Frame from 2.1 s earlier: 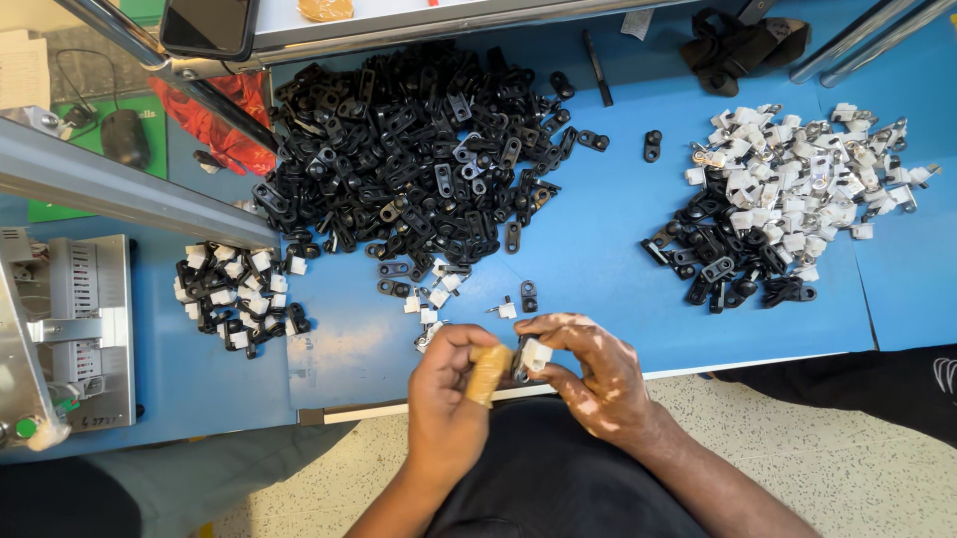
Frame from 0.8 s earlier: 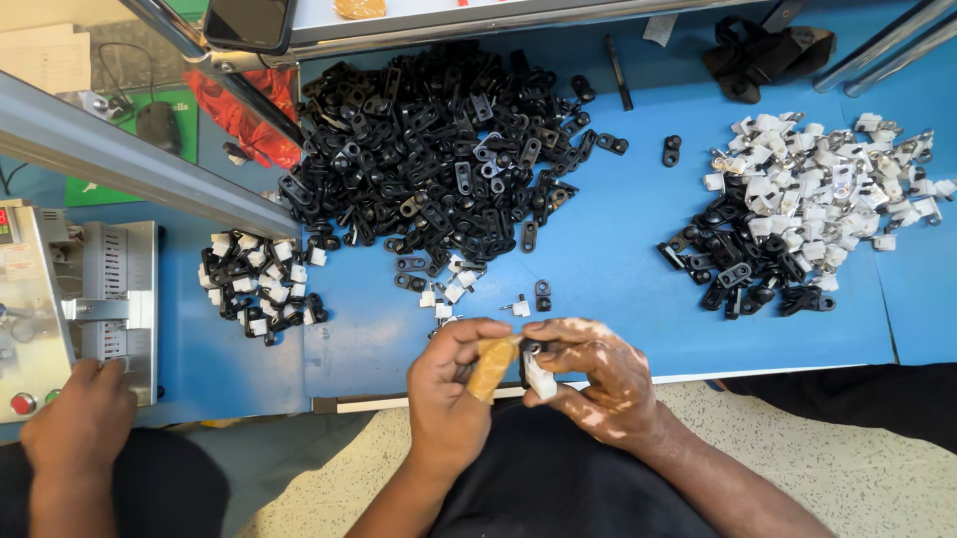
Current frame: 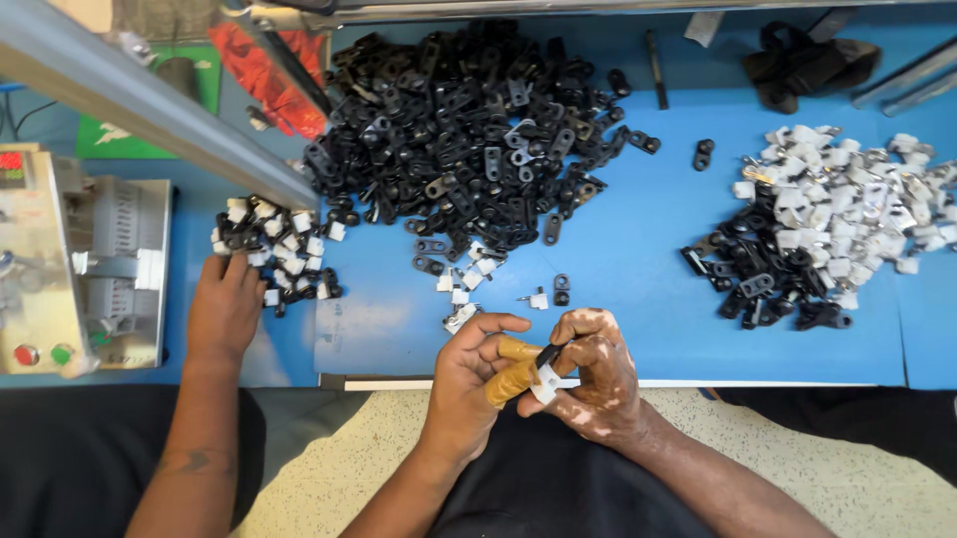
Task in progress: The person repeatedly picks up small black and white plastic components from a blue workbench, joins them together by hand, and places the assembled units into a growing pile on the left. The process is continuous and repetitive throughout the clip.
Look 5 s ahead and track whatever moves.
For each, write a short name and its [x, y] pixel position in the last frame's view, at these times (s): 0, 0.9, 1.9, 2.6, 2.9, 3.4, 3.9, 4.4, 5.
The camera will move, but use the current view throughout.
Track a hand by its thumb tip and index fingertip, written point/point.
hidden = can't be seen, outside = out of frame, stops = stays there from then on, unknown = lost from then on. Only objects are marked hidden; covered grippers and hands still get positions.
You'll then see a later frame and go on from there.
white plastic block with metal tab: [538, 300] [510, 301] [548, 350] [562, 361] [562, 367] [565, 355] [583, 347] [569, 344] [573, 377]
black two-hole plastic link: [429, 266] [419, 261] [526, 363] [550, 363] [550, 367] [554, 351] [547, 347] [548, 324] [577, 341]
black two-hole plastic link: [561, 290] [497, 289] [516, 292] stops
left hand: [527, 366]/[522, 330] [424, 285]/[426, 263] [515, 338]/[531, 349] [536, 378]/[538, 338] [528, 372]/[533, 343] [541, 371]/[526, 331] [522, 365]/[516, 339] [559, 361]/[532, 308] [545, 348]/[545, 316]
right hand: [519, 405]/[562, 365] [513, 306]/[491, 292] [568, 358]/[556, 341] [562, 386]/[573, 344] [562, 384]/[572, 353] [556, 375]/[572, 336] [559, 355]/[567, 333] [559, 357]/[576, 333] [541, 413]/[595, 355]

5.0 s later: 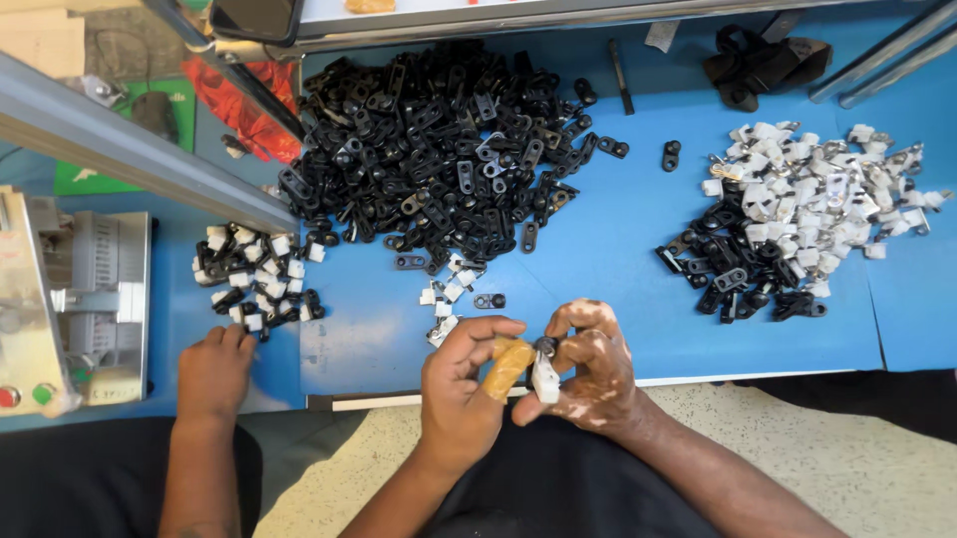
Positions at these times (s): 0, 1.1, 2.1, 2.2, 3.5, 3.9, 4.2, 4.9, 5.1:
white plastic block with metal tab: [546, 384] [230, 317] hidden hidden hidden hidden hidden hidden hidden
black two-hole plastic link: [411, 262] [411, 262] [509, 349] [517, 349] [520, 351] [528, 357] [503, 338] [518, 363] [517, 371]
white plastic block with metal tab: hidden hidden [512, 332] [519, 332] [536, 338] [573, 354] [544, 340] [509, 396] [513, 403]
left hand: [516, 357]/[514, 325] [256, 298]/[239, 290] [498, 365]/[502, 310] [500, 352]/[499, 316] [502, 352]/[502, 309] [520, 363]/[506, 313] [475, 361]/[471, 325] [498, 374]/[493, 336] [485, 380]/[487, 351]
right hand: [516, 421]/[564, 361] [484, 310]/[480, 289] [517, 343]/[513, 316] [520, 342]/[520, 319] [529, 356]/[540, 319] [552, 373]/[550, 357] [505, 349]/[518, 327] [489, 418]/[527, 374] [490, 424]/[524, 376]

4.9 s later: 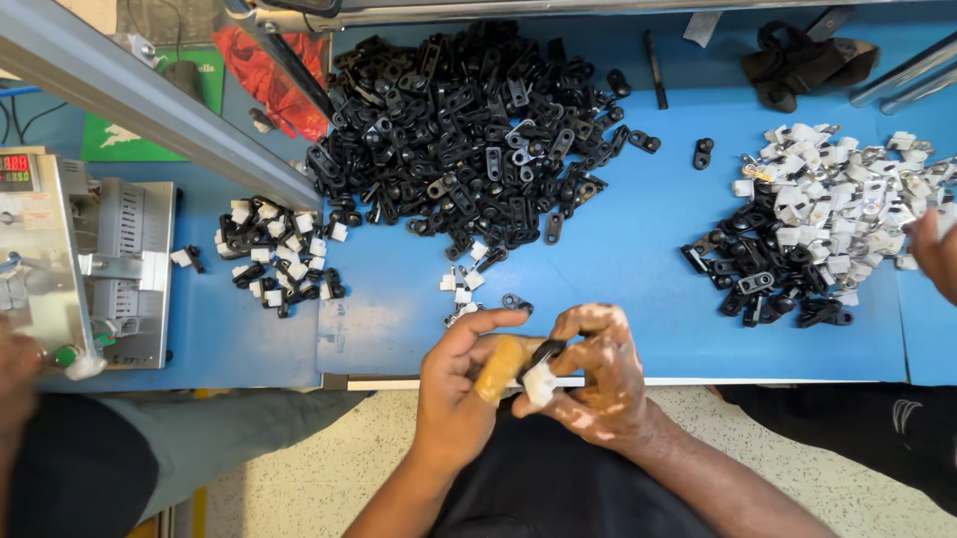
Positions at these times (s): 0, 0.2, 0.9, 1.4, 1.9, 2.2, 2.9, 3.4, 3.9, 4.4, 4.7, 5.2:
white plastic block with metal tab: [474, 279] [474, 279] [474, 279] [490, 275] [576, 325] [575, 306] [560, 333] [578, 334] [580, 331] [603, 332] [571, 340] [572, 365]
black two-hole plastic link: hidden hidden hidden [444, 256] [466, 308] [506, 318] [525, 337] [558, 341] [559, 345] [560, 335] [538, 309] [572, 337]
left hand: [529, 362]/[525, 323] [516, 367]/[519, 338] [276, 292]/[272, 278] [440, 266]/[423, 256] [449, 297]/[452, 291] [483, 300]/[501, 295] [524, 317]/[541, 330] [554, 353]/[552, 315] [540, 335]/[539, 310] [546, 332]/[534, 308] [541, 328]/[527, 302] [542, 339]/[547, 314]
right hand: [516, 405]/[559, 363] [517, 411]/[556, 365] [488, 283]/[490, 261] [489, 285]/[487, 264] [577, 332]/[565, 321] [573, 318]/[567, 298] [565, 342]/[559, 327] [567, 351]/[577, 318] [569, 348]/[584, 319] [561, 345]/[572, 325] [561, 359]/[565, 320] [545, 387]/[585, 352]

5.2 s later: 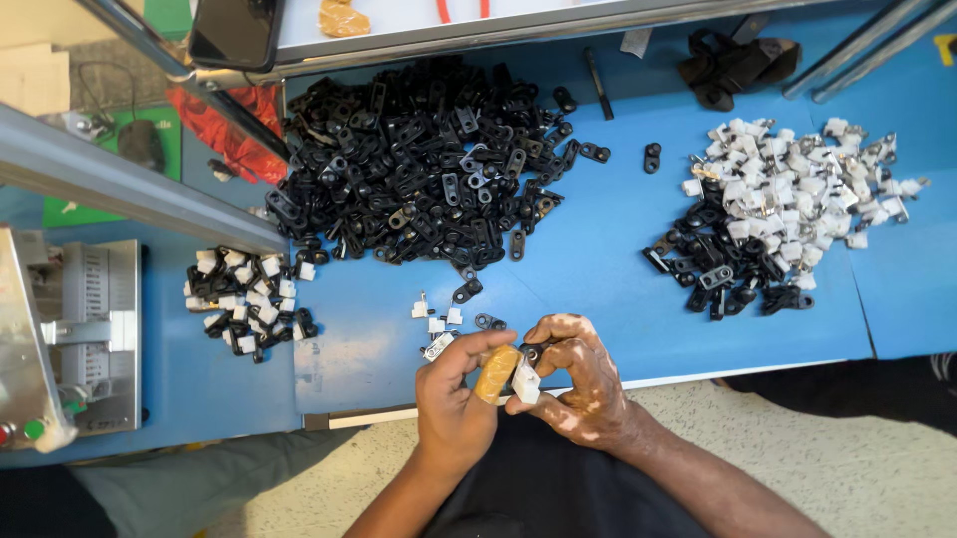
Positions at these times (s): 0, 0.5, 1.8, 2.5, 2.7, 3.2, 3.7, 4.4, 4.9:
black two-hole plastic link: hidden hidden [506, 324] [535, 337] [533, 353] [541, 354] [529, 364] [513, 354] [545, 330]
white plastic block with metal tab: [525, 384] [502, 383] hidden hidden hidden hidden hidden hidden hidden
black two-hole plastic link: [529, 354] [499, 358] hidden hidden hidden hidden hidden hidden hidden
white plastic block with metal tab: [455, 315] [455, 315] [564, 319] [561, 324] [546, 339] [547, 337] [543, 343] [547, 351] [572, 363]
left hand: [501, 359]/[504, 334] [479, 374]/[477, 345] [511, 327]/[496, 316] [516, 336]/[526, 317] [517, 344]/[530, 328] [529, 364]/[528, 333] [518, 345]/[512, 330] [493, 362]/[488, 337] [555, 347]/[532, 310]
right hand: [508, 407]/[540, 369] [477, 408]/[509, 364] [552, 328]/[547, 309] [557, 337]/[557, 317] [544, 350]/[546, 326] [548, 350]/[551, 324] [534, 360]/[553, 331] [521, 367]/[534, 341] [558, 365]/[573, 338]

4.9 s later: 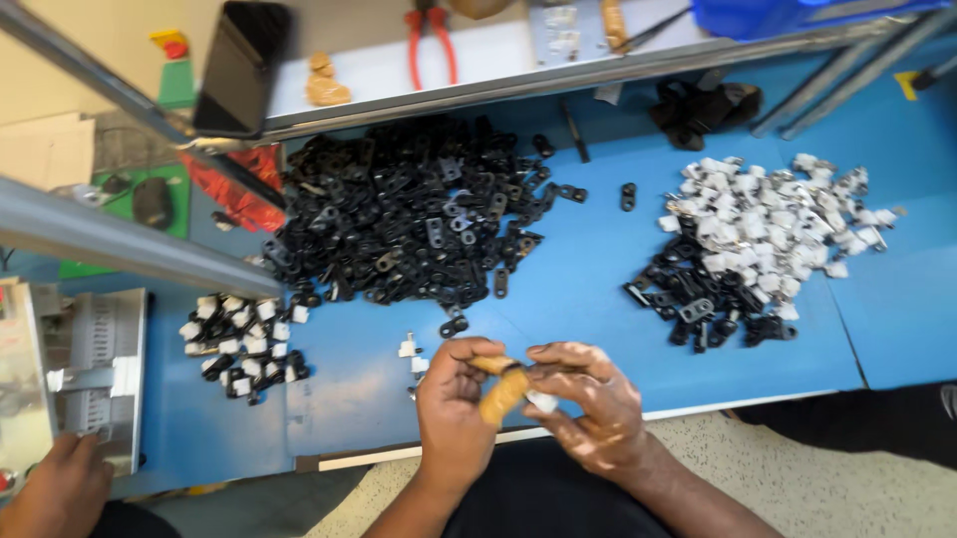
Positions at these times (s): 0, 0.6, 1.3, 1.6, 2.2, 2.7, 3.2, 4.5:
black two-hole plastic link: [516, 369] [600, 362] [525, 386] [391, 391] hidden hidden hidden hidden
white plastic block with metal tab: [541, 400] [613, 391] [526, 414] [394, 376] hidden hidden hidden hidden
black two-hole plastic link: [453, 326] [453, 326] [453, 326] [453, 326] [460, 337] [465, 347] [488, 380] [524, 358]
white plastic block with metal tab: hidden hidden hidden [401, 347] [432, 333] [545, 346] [509, 372] [513, 366]
left hand: [523, 386]/[501, 350] [574, 377]/[564, 344] [495, 392]/[491, 358] [389, 389]/[379, 357] [402, 332]/[393, 318] [461, 337]/[458, 324] [482, 367]/[499, 363] [487, 368]/[485, 346]
right hand: [527, 403]/[539, 377] [590, 411]/[619, 373] [504, 443]/[538, 393] [456, 419]/[454, 354] [437, 343]/[427, 330] [543, 356]/[545, 337] [513, 381]/[508, 362] [509, 383]/[527, 346]

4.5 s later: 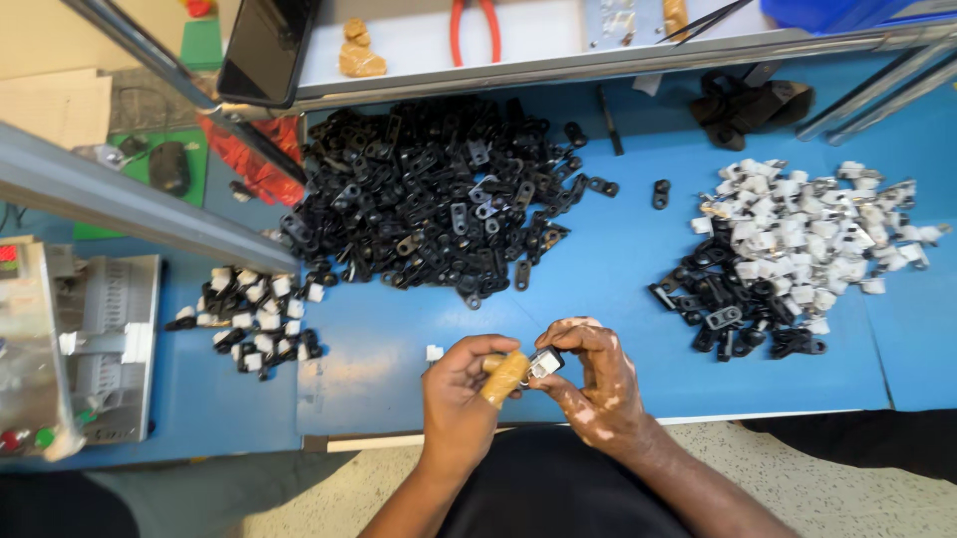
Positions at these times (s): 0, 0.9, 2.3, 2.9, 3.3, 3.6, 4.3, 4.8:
black two-hole plastic link: [550, 356] [506, 343] hidden hidden hidden hidden hidden hidden
white plastic block with metal tab: [544, 365] [521, 385] [244, 349] hidden hidden hidden hidden hidden
white plastic block with metal tab: [434, 353] hidden [421, 357] [517, 338] [572, 347] [573, 344] [560, 354] [546, 367]
black two-hole plastic link: [451, 378] [451, 378] [451, 378] [451, 378] [467, 327] [473, 314] [470, 321] [528, 380]
white plastic block with metal tab: hidden hidden [436, 380] [436, 380] [433, 336] [429, 331] [413, 312] [413, 312]
white plastic block with metal tab: hidden hidden [449, 366] [449, 366] [433, 319] [436, 301] stops
left hand: [514, 364]/[512, 340] [504, 354]/[488, 327] [276, 373]/[244, 350] [412, 344]/[412, 326] [432, 339]/[437, 318] [454, 330]/[449, 308] [471, 327]/[471, 305] [508, 370]/[526, 355]
right hand: [537, 381]/[560, 345] [516, 393]/[522, 357] [443, 357]/[419, 346] [521, 339]/[524, 326] [572, 352]/[576, 342] [575, 349]/[575, 339] [556, 357]/[556, 348] [548, 377]/[551, 356]

